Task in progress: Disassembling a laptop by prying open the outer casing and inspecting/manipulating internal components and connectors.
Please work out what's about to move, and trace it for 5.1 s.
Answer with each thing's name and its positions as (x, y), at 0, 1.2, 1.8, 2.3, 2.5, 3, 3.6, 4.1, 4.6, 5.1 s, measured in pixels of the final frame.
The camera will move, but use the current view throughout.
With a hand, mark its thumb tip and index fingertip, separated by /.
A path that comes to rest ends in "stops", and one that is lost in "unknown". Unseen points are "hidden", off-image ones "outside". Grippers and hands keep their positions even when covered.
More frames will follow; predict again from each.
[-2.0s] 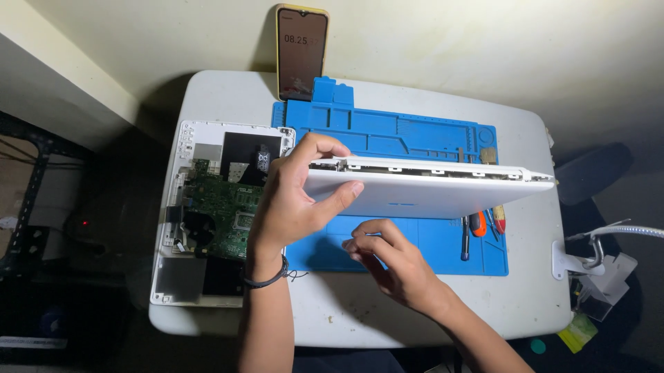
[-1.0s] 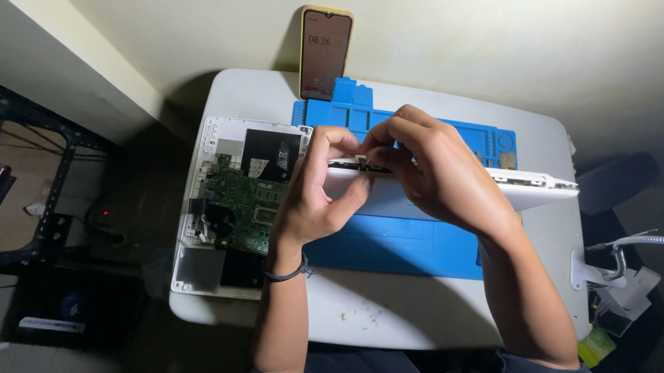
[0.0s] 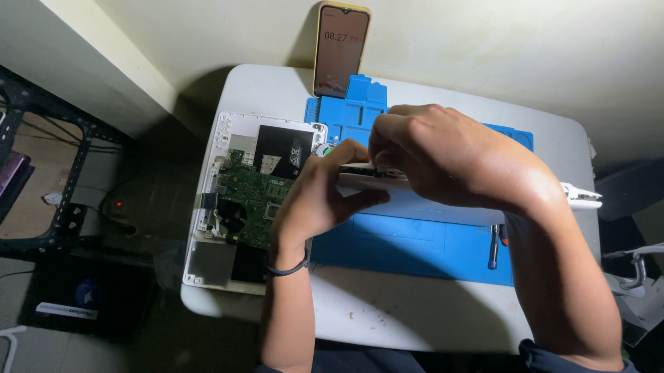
small white hinge cover: hidden (376, 155) (377, 157) (377, 159) (377, 159) (376, 157) (375, 159) (376, 156) (377, 156) (375, 173)
left hand: (386, 200)/(370, 166) (366, 185)/(370, 157) (364, 188)/(367, 160) (365, 190)/(369, 164) (364, 190)/(370, 160) (364, 197)/(355, 196) (372, 186)/(365, 163) (374, 187)/(360, 170) (375, 185)/(360, 171) (372, 198)/(359, 180)
right hand: (396, 162)/(400, 166) (388, 155)/(372, 145) (381, 158)/(364, 153) (379, 160)/(371, 155) (388, 158)/(371, 151) (382, 155)/(370, 153) (383, 157)/(366, 153) (380, 148)/(370, 155) (382, 147)/(379, 160) (379, 168)/(381, 174)

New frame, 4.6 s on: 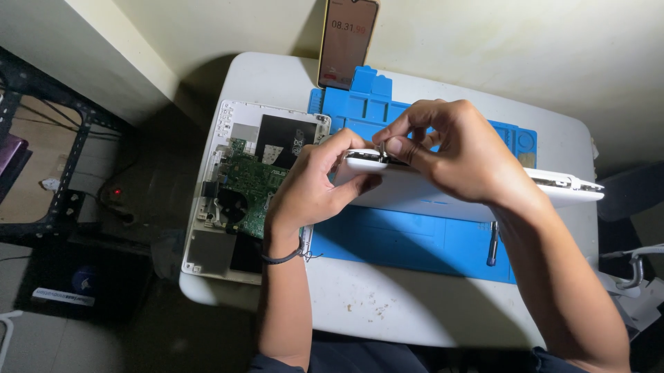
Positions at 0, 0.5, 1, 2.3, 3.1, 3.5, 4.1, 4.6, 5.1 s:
small white hinge cover: (382, 148) (380, 165) (381, 149) (384, 150) (382, 147) (380, 147) (381, 146) (380, 140) (383, 141)
left hand: (379, 177)/(364, 163) (376, 191)/(363, 172) (379, 180)/(371, 161) (380, 178)/(366, 159) (381, 177)/(363, 162) (379, 175)/(364, 161) (378, 175)/(372, 152) (383, 171)/(366, 152) (382, 170)/(367, 147)
right hand: (388, 139)/(384, 152) (384, 160)/(386, 166) (387, 145)/(383, 151) (391, 143)/(380, 144) (385, 142)/(381, 142) (384, 145)/(385, 146) (385, 147)/(383, 146) (385, 140)/(385, 132) (393, 133)/(387, 133)

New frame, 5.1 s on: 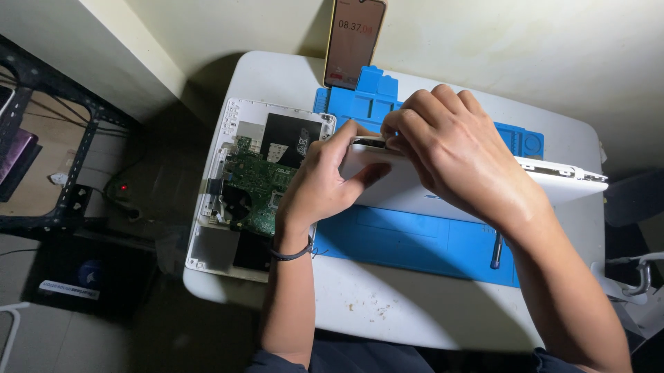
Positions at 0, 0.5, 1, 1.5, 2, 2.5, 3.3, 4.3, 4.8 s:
white closed laptop: (467, 182) (466, 181) (467, 181) (470, 183) (474, 184) (475, 181) (480, 185) (471, 190) (473, 192)
small white hinge cover: (390, 140) (389, 136) (388, 140) (388, 141) (389, 141) (390, 146) (391, 148) (393, 158) (387, 170)
left hand: (389, 169)/(374, 146) (389, 165)/(378, 139) (386, 162)/(377, 144) (384, 166)/(377, 150) (384, 161)/(388, 131) (384, 157)/(392, 137) (382, 160)/(388, 139) (398, 176)/(390, 148) (401, 187)/(384, 166)
right hand: (401, 132)/(394, 132) (399, 155)/(382, 126) (390, 143)/(385, 126) (397, 148)/(378, 131) (395, 154)/(396, 137) (399, 152)/(401, 141) (400, 154)/(400, 140) (579, 196)/(585, 175) (558, 219)/(587, 203)

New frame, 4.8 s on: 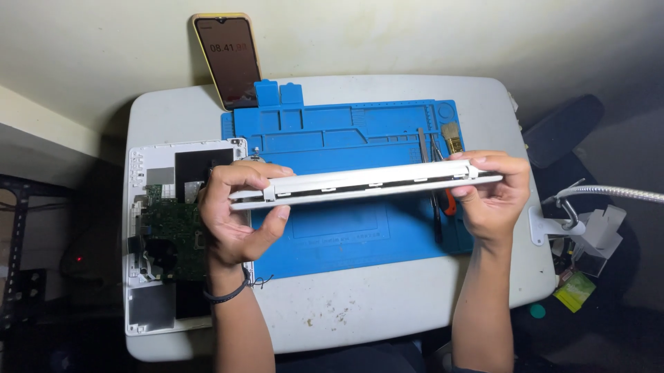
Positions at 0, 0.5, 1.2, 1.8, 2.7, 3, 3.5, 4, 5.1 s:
white closed laptop: (367, 186) (368, 204) (369, 211) (369, 200) (357, 196) (357, 189) (351, 186) (353, 187) (358, 188)
small white hinge cover: (269, 192) (273, 221) (276, 236) (273, 218) (263, 195) (256, 191) (252, 186) (257, 186) (264, 184)
left hand: (288, 204)/(264, 189) (289, 232)/(272, 218) (289, 251)/(275, 233) (289, 234)/(268, 213) (283, 211)/(254, 190) (287, 203)/(257, 179) (282, 202)/(250, 179) (282, 201)/(250, 178) (290, 201)/(255, 180)
right hand: (458, 187)/(481, 164) (433, 218)/(466, 174) (437, 225)/(436, 194) (429, 202)/(445, 176) (271, 200)/(270, 189) (258, 193)/(259, 188) (267, 174)/(265, 178) (279, 167)/(269, 173) (285, 183)/(271, 174)

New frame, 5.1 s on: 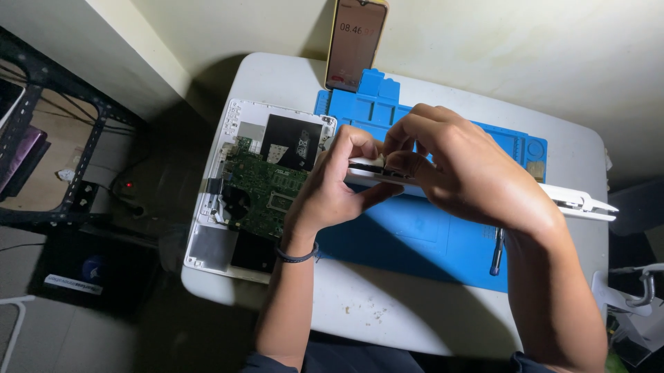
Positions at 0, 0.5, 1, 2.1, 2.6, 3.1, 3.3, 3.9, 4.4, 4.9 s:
white closed laptop: (477, 193) (479, 188) (481, 187) (481, 185) (480, 182) (484, 179) (485, 179) (483, 179) (484, 180) (486, 191)
small white hinge cover: (383, 163) (381, 157) hidden (388, 158) (389, 151) (390, 152) (390, 152) (391, 153) (390, 158) (388, 172)
left hand: (398, 186)/(374, 156) (398, 182)/(371, 151) (398, 182)/(371, 149) (391, 175)/(377, 149) (384, 167)/(389, 143) (383, 160)/(397, 133) (381, 160)/(397, 138) (383, 166)/(388, 139) (384, 166)/(393, 147) (380, 185)/(386, 167)
right hand: (404, 167)/(393, 155) (395, 156)/(389, 155) (394, 152)/(389, 146) (392, 174)/(383, 143) (392, 163)/(400, 140) (414, 153)/(389, 133) (415, 157)/(390, 139) (400, 160)/(403, 144) (394, 164)/(407, 153) (391, 180)/(408, 164)

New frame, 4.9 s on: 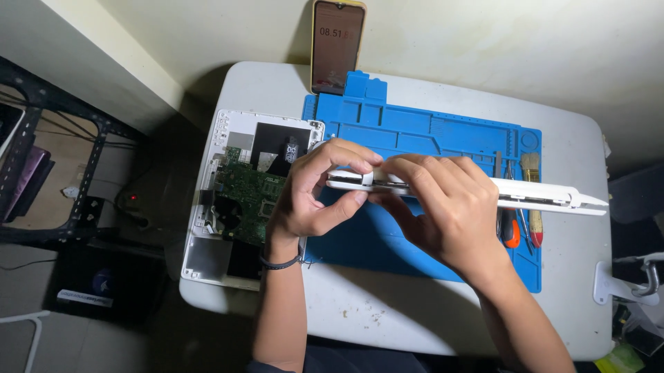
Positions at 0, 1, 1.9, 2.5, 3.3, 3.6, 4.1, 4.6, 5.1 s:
white closed laptop: (466, 193) (456, 206) (456, 209) (458, 197) (463, 205) (462, 199) (457, 192) (460, 192) (449, 184)
small white hinge cover: (367, 178) (367, 190) (369, 196) (369, 180) (368, 190) (370, 182) (369, 178) (369, 172) (371, 170)
left hand: (361, 191)/(365, 173) (359, 208)/(362, 178) (361, 207)/(362, 194) (359, 193)/(363, 177) (355, 209)/(354, 185) (357, 199)/(360, 182) (356, 187)/(374, 170) (357, 185)/(362, 159) (361, 183)/(363, 164)
right hand: (371, 186)/(387, 168) (367, 209)/(385, 188) (369, 210)/(384, 191) (369, 190)/(388, 177) (366, 203)/(389, 186) (370, 195)/(390, 178) (368, 184)/(392, 170) (372, 183)/(393, 167) (591, 191)/(584, 182)

